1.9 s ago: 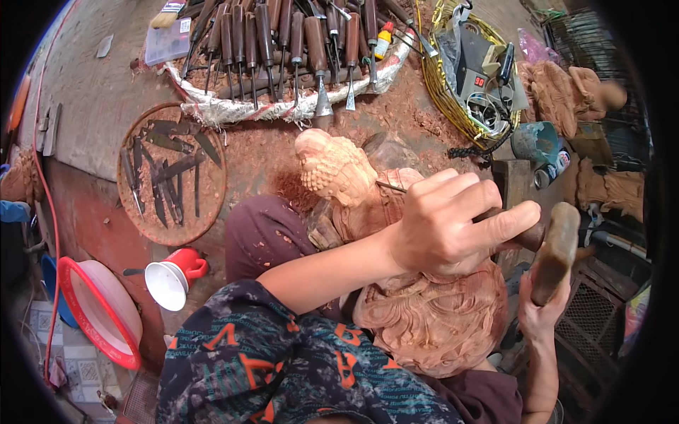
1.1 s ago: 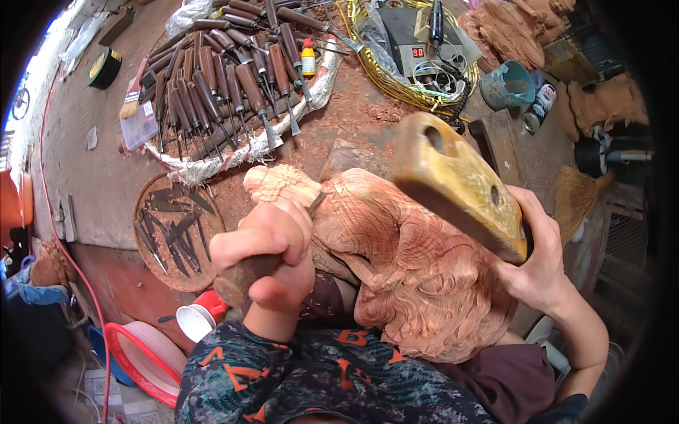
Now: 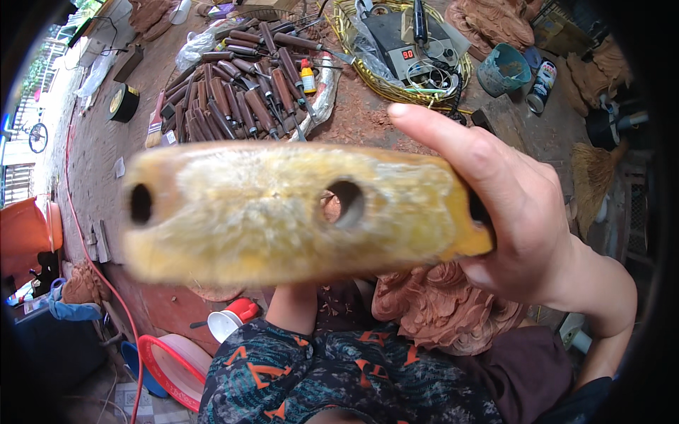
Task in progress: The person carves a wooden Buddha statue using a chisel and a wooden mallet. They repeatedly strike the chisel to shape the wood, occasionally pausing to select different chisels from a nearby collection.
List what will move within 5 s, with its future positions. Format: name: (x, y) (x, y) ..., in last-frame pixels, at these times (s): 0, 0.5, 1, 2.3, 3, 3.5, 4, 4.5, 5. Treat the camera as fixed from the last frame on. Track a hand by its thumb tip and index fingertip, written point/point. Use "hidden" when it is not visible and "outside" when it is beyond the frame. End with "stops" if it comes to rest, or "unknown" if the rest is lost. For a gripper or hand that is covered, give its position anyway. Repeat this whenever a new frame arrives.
flat wooden mallet with holes: (361, 214) (420, 223) (390, 208) (384, 223) (431, 209) (465, 328) (457, 332) (451, 338) (440, 320)
wooden-handled chisel: hidden hidden hidden hidden (221, 264) (323, 260) (324, 259) (311, 250) (310, 254)
left hand: (299, 219)/(309, 179) (228, 252)/(225, 141) (164, 230)/(192, 160) (263, 249)/(299, 163) (221, 260)/(253, 235) (355, 337)/(354, 286) (362, 332)/(359, 281) (332, 316)/(334, 271) (334, 295)/(336, 259)
right hand: (428, 204)/(405, 115) (438, 205)/(400, 145) (459, 190)/(403, 136) (432, 222)/(398, 146) (466, 228)/(452, 159) (483, 272)/(455, 290) (477, 272)/(448, 286) (472, 277)/(444, 287) (473, 279)/(454, 268)

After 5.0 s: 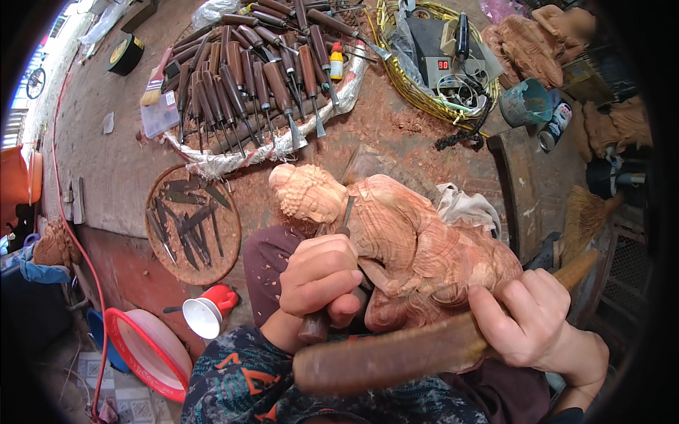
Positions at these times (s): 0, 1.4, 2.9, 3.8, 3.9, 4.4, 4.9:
flat wooden mallet with holes: (451, 344) (505, 349) (485, 361) (479, 345) (484, 364) (489, 377) (471, 379)
wooden-handled chisel: (332, 265) (409, 253) (376, 278) (381, 276) (380, 277) (371, 271) (356, 279)
left hand: (357, 316)/(359, 274) (473, 298)/(452, 287) (427, 334)/(403, 313) (435, 327)/(412, 309) (434, 326)/(408, 309) (426, 323)/(404, 301) (407, 335)/(394, 304)
right hand: (485, 307)/(475, 297) (492, 307)/(516, 292) (491, 310)/(490, 316) (500, 302)/(488, 314) (500, 310)/(491, 320) (507, 309)/(496, 325) (498, 313)/(484, 320)

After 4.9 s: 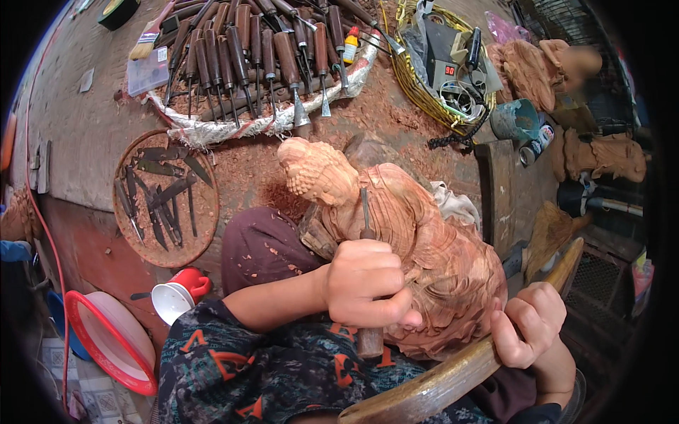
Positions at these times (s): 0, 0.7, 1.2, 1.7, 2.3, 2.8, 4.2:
flat wooden mallet with holes: (477, 363) (468, 372) (443, 340) (439, 354) (438, 351) (440, 346) (450, 280)
wooden-handled chisel: (368, 267) (353, 261) (339, 256) (347, 265) (342, 258) (338, 263) hidden
wooden seated Buddha statue: (414, 237) (414, 237) (414, 237) (414, 237) (414, 237) (414, 237) (408, 281)
left hand: (420, 323)/(407, 293) (397, 315)/(387, 286) (374, 311)/(368, 287) (383, 329)/(372, 301) (376, 293)/(376, 282) (367, 307)/(385, 298) (339, 246)/(344, 190)
right hand: (496, 304)/(491, 308) (484, 325)/(485, 322) (470, 323)/(466, 316) (463, 319)/(456, 316) (481, 307)/(454, 319) (459, 320)/(449, 314) (447, 284)/(473, 269)

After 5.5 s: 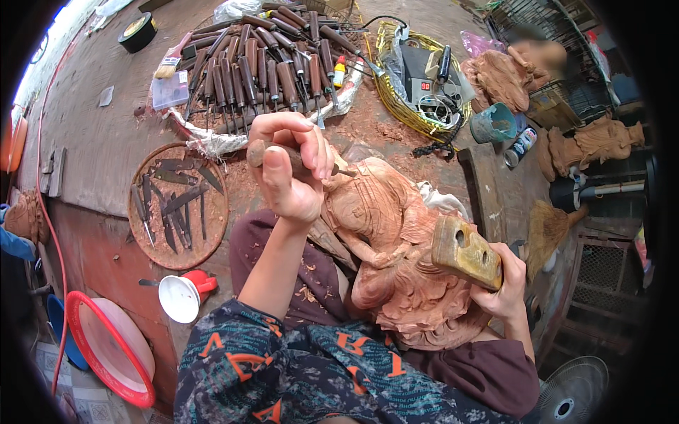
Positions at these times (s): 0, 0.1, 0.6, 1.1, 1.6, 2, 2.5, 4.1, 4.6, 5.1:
flat wooden mallet with holes: (470, 254) (469, 254) (475, 253) (392, 87) (378, 124) (352, 141) (325, 155) (354, 200) (427, 250) (408, 324)
wooden-handled chisel: (297, 159) (293, 160) (284, 156) (312, 149) hidden hidden hidden hidden hidden (309, 227)
left hand: (259, 157)/(304, 122) (240, 144)/(291, 117) (239, 115)/(283, 119) (300, 95)/(318, 119) (302, 133)/(312, 155) (293, 168)/(293, 166) (300, 171)/(303, 161) (318, 191)/(347, 168) (360, 233)/(354, 215) (307, 264)/(325, 233)
right hand: (474, 286)/(483, 248) (474, 285)/(483, 248) (476, 284)/(485, 248) (464, 98)/(395, 33) (475, 137)/(395, 74) (460, 159)/(390, 88) (425, 174)/(371, 97) (456, 215)/(415, 151) (474, 232)/(437, 185) (435, 304)/(419, 284)

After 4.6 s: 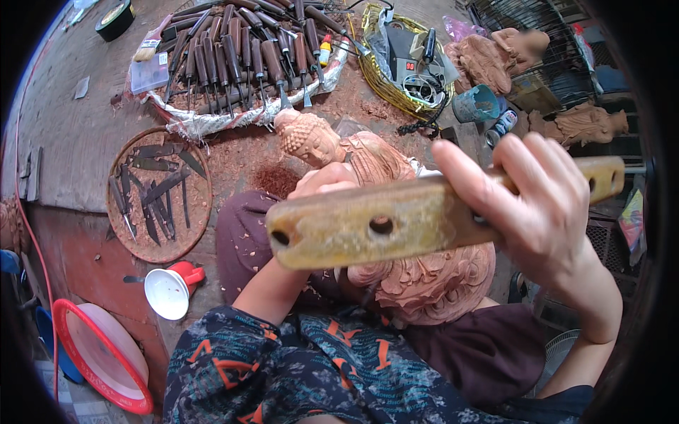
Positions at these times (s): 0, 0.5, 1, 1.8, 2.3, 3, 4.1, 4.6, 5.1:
flat wooden mallet with holes: (440, 215) (418, 295) (405, 311) (463, 318) (454, 314) (455, 283) (477, 301) (474, 306) (452, 290)
wooden-handled chisel: hidden (314, 199) (321, 188) (349, 230) (357, 228) (355, 229) (350, 221) (350, 220) (342, 225)
left hand: (362, 204)/(354, 188) (317, 237)/(329, 205) (324, 222)/(332, 201) (392, 260)/(383, 234) (405, 268)/(385, 250) (405, 267)/(385, 249) (401, 247)/(380, 240) (399, 240)/(377, 239) (388, 266)/(370, 250)
right hand: (481, 197)/(451, 148) (442, 274)/(426, 254) (430, 282)/(418, 266) (477, 274)/(470, 278) (464, 260)/(454, 279) (480, 247)/(464, 260) (482, 242)/(473, 249) (483, 242)/(469, 249) (473, 241)/(458, 249)

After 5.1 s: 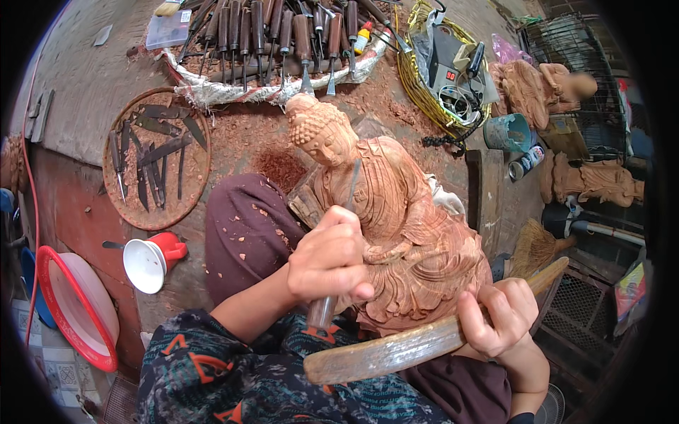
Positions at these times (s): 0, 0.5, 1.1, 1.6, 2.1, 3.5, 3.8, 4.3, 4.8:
flat wooden mallet with holes: (440, 336) (432, 325) (423, 349) (412, 332) (407, 369) (451, 339) (451, 347) (456, 355) (452, 328)
wooden-handled chisel: (339, 242) (336, 238) (337, 234) (324, 229) (325, 234) (367, 240) (361, 239) (357, 239) (365, 238)
left hand: (379, 300)/(364, 276) (378, 277)/(364, 267) (379, 271)/(358, 262) (357, 273)/(371, 271) (368, 259)/(373, 260) (420, 301)/(407, 266) (410, 304)/(400, 265) (412, 295)/(395, 263) (416, 286)/(403, 254)
right hand: (477, 288)/(459, 297) (474, 296)/(452, 300) (456, 310)/(441, 306) (441, 301)/(426, 294) (438, 310)/(419, 319) (481, 283)/(467, 286) (482, 285)/(466, 294) (486, 286)/(471, 294) (482, 296)/(476, 290)

